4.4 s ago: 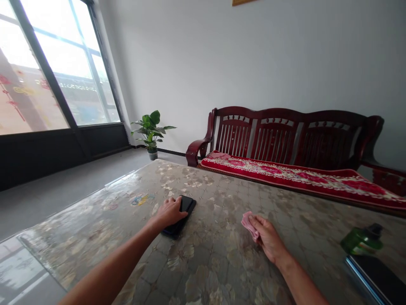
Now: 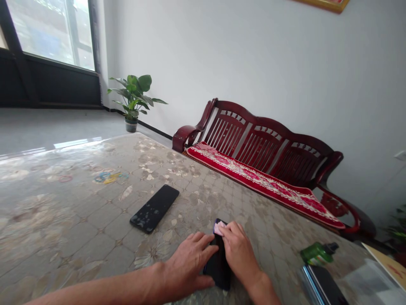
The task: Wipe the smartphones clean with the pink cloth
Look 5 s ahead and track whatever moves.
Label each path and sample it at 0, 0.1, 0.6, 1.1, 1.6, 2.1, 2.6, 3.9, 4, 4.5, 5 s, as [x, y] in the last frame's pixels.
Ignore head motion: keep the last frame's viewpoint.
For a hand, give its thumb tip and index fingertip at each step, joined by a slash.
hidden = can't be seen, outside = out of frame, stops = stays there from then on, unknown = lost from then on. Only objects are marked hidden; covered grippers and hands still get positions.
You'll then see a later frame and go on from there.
pink cloth: [219, 229] [219, 237] [218, 228] [221, 234] [222, 244] [226, 246] [227, 242] [227, 238] [222, 246] [222, 246] [226, 238]
left hand: [212, 288]/[220, 253] [212, 286]/[221, 253] [211, 284]/[219, 256] [208, 278]/[220, 256] [208, 277]/[221, 255] [207, 275]/[220, 255] [205, 273]/[218, 255] [200, 272]/[221, 243] stops
right hand: [225, 232]/[215, 230] [224, 238]/[214, 239] [224, 230]/[214, 233] [227, 234]/[217, 237] [229, 244]/[218, 248] [232, 248]/[222, 252] [231, 247]/[222, 251] [232, 243]/[222, 246] [229, 247]/[221, 255] [229, 246]/[220, 254] [231, 244]/[221, 250]

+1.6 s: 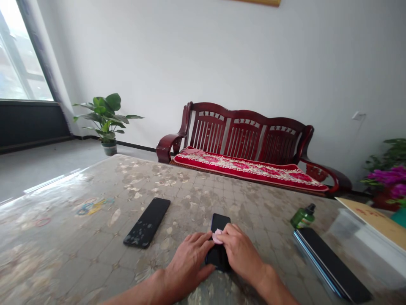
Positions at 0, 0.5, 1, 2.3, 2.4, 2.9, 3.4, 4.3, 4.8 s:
pink cloth: [218, 236] [222, 237] [222, 233] [222, 229] [218, 238] [218, 237] [220, 230] [218, 229] [219, 239]
left hand: [210, 269]/[218, 246] [209, 268]/[218, 246] [207, 266]/[217, 246] [203, 267]/[216, 235] [203, 267]/[216, 236] [204, 266]/[217, 235] [204, 266]/[217, 236] [201, 265]/[213, 232] [200, 263]/[214, 233]
right hand: [224, 233]/[215, 241] [227, 237]/[219, 243] [226, 236]/[220, 242] [226, 232]/[218, 238] [225, 236]/[219, 246] [224, 236]/[217, 245] [226, 233]/[218, 242] [224, 232]/[217, 240] [226, 241]/[219, 251]

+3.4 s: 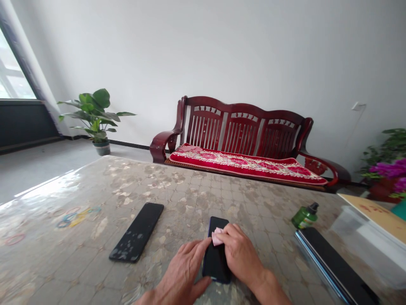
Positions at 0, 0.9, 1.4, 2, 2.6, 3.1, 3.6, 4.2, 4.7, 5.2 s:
pink cloth: [218, 236] [216, 236] [216, 247] [217, 262] [227, 235] [224, 230] [222, 227] [212, 228] [202, 223] [209, 228]
black smartphone with blue edge: [217, 249] [217, 248] [217, 246] [217, 249] [216, 231] [213, 237] [216, 237] stops
left hand: [200, 278]/[214, 244] [198, 277]/[210, 240] [196, 275]/[211, 241] [209, 244]/[229, 236] [205, 243]/[205, 226] [199, 258]/[202, 235] [206, 264]/[207, 236] [208, 263]/[212, 240] [211, 266]/[212, 254] [213, 266]/[212, 254]
right hand: [224, 241]/[216, 250] [221, 239]/[214, 249] [224, 249]/[217, 260] [223, 261]/[216, 271] [231, 235]/[223, 241] [232, 234]/[219, 232] [229, 228]/[219, 231] [217, 227]/[210, 230] [208, 220]/[201, 226] [215, 228]/[207, 233]

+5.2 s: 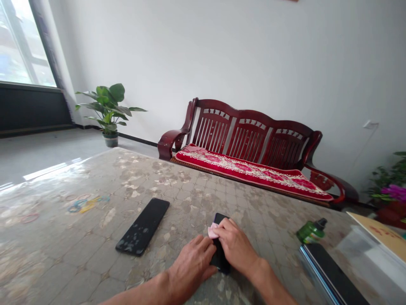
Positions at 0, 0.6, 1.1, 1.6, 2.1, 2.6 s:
pink cloth: [213, 230] [210, 230] [216, 237] [217, 235] [214, 234] [218, 223]
right hand: [220, 232]/[211, 235] [217, 227]/[209, 232] [221, 236]/[214, 242] [225, 235]/[217, 241] [222, 233]/[214, 239] [225, 224]/[218, 230]

